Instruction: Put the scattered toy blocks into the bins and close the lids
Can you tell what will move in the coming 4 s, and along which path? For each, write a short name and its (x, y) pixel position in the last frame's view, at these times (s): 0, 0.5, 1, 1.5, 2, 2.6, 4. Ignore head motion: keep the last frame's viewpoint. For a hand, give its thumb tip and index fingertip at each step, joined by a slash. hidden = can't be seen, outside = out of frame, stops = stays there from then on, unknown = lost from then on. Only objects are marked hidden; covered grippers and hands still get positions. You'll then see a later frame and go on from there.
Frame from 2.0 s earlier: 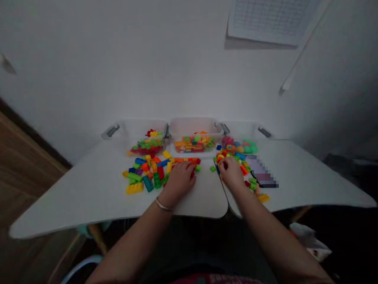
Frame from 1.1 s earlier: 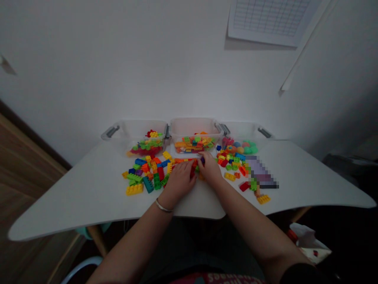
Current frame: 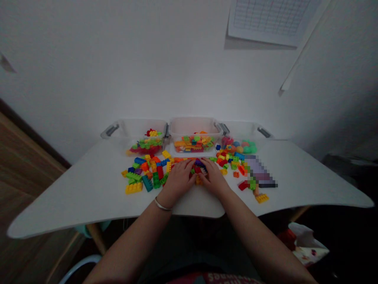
left hand: (195, 174)/(195, 161) (196, 175)/(196, 166) (193, 174)/(193, 158) (196, 177)/(197, 164) (196, 176)/(197, 164) (196, 176)/(197, 164) (198, 167)/(203, 164)
right hand: (201, 173)/(199, 160) (220, 174)/(216, 167) (203, 171)/(201, 172) (218, 171)/(214, 160) (217, 168)/(214, 160) (218, 169)/(213, 166) (205, 173)/(205, 171)

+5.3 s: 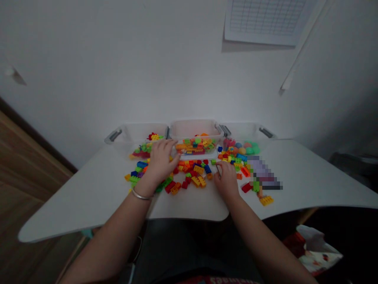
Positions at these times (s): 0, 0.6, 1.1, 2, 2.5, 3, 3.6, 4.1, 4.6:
small yellow block: hidden hidden hidden (215, 163) (199, 169) (197, 166) (154, 132) hidden hidden
left hand: (178, 154)/(177, 143) (201, 178)/(203, 169) (199, 176)/(201, 168) (197, 176)/(201, 168) (197, 171)/(200, 163) (195, 168)/(196, 164) (153, 134)/(155, 126) (155, 137)/(156, 139) (158, 136)/(156, 130)
right hand: (218, 173)/(215, 165) (221, 173)/(222, 162) (218, 170)/(217, 165) (214, 163)/(213, 162) (199, 172)/(196, 169) (199, 174)/(199, 163) (209, 168)/(206, 164) (207, 171)/(205, 166) (216, 168)/(214, 162)

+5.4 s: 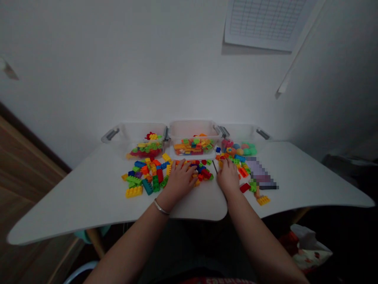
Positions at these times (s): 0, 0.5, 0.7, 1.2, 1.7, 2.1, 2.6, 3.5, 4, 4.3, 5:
small yellow block: hidden (218, 167) (210, 167) (198, 169) (146, 131) (151, 136) hidden hidden hidden hidden hidden
small red block: hidden hidden hidden hidden hidden hidden hidden hidden (220, 167) (221, 169) (206, 167)
yellow curved block: hidden hidden hidden hidden hidden hidden hidden hidden hidden (213, 163) (202, 166)
left hand: (197, 176)/(197, 168) (196, 176)/(197, 167) (198, 175)/(200, 166) (197, 170)/(196, 170) (148, 134)/(145, 133) (148, 138)/(148, 139) (150, 139)/(150, 132) (195, 178)/(197, 171) (195, 178)/(197, 172) (194, 178)/(197, 172) (195, 173)/(197, 164)
right hand: (223, 170)/(221, 159) (216, 169)/(213, 164) (210, 169)/(207, 164) (202, 176)/(201, 168) (204, 174)/(201, 168) (204, 175)/(201, 168) (211, 167)/(208, 165) (220, 168)/(219, 157) (220, 168)/(216, 164) (213, 167)/(214, 165) (207, 171)/(207, 172)

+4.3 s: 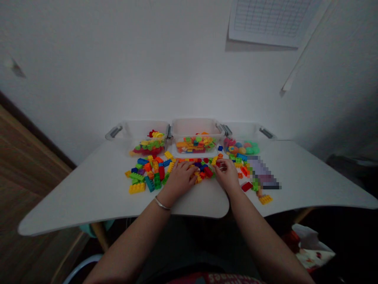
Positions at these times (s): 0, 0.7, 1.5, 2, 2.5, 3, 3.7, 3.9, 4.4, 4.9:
small red block: (223, 167) (208, 165) (181, 143) (179, 132) hidden hidden hidden hidden hidden hidden
yellow curved block: (214, 161) (204, 164) (204, 164) (204, 164) (204, 164) (204, 164) (201, 165) (201, 164) (176, 124) hidden
left hand: (196, 175)/(198, 169) (196, 171)/(199, 162) (181, 147)/(179, 142) (176, 133)/(181, 132) (181, 137)/(184, 132) (202, 172)/(210, 165) (199, 168)/(202, 165) (195, 167)/(200, 165) (170, 131)/(174, 128) (183, 139)/(186, 134)
right hand: (215, 165)/(216, 163) (209, 169)/(208, 169) (204, 177)/(201, 175) (209, 171)/(206, 173) (212, 168)/(208, 170) stops

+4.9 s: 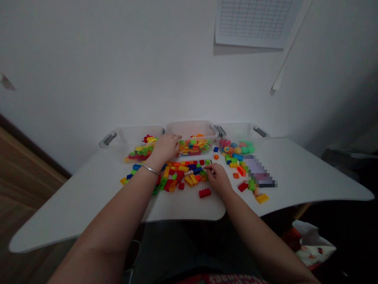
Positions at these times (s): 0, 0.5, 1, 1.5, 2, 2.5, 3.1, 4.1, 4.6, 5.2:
long red block: (204, 192) (204, 192) (204, 192) (204, 193) (205, 182) (201, 181) (203, 176) hidden hidden hidden
left hand: (177, 143)/(181, 138) (179, 149)/(183, 134) (188, 173)/(192, 172) (188, 173)/(190, 172) (188, 173)/(189, 171) (188, 172)/(190, 171) (201, 174)/(202, 173) (179, 138)/(180, 138) (182, 145)/(183, 132) (187, 168)/(189, 167)
right hand: (208, 170)/(203, 170) (208, 171)/(204, 169) (206, 173)/(201, 172) (197, 184)/(196, 176) (206, 172)/(205, 175) (198, 186)/(199, 180) (201, 178)/(201, 172) (203, 176)/(200, 175) (205, 175)/(201, 173) (213, 168)/(213, 158)

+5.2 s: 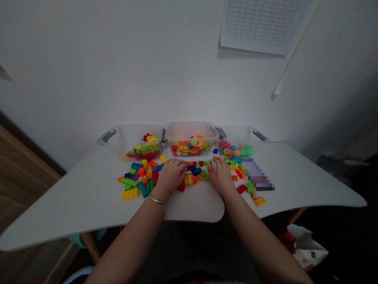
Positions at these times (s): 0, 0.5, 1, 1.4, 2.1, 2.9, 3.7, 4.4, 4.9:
small blue block: (215, 151) (215, 157) (215, 162) (216, 167) (198, 168) (196, 166) hidden hidden hidden
small orange block: (215, 159) (209, 169) (209, 169) (209, 169) (206, 168) (202, 167) (195, 157) hidden hidden
left hand: (187, 169)/(189, 168) (187, 170)/(190, 169) (187, 171)/(189, 170) (187, 170)/(189, 170) (186, 170)/(190, 166) (188, 170)/(194, 164) (196, 158)/(197, 155) (177, 137)/(181, 138) (183, 156)/(184, 145)
right hand: (212, 169)/(212, 160) (214, 158)/(213, 146) (217, 166)/(214, 160) (215, 171)/(213, 167) (198, 171)/(194, 166) (202, 169)/(198, 164) (199, 170)/(200, 169) (195, 174)/(194, 174) (207, 166)/(205, 160)

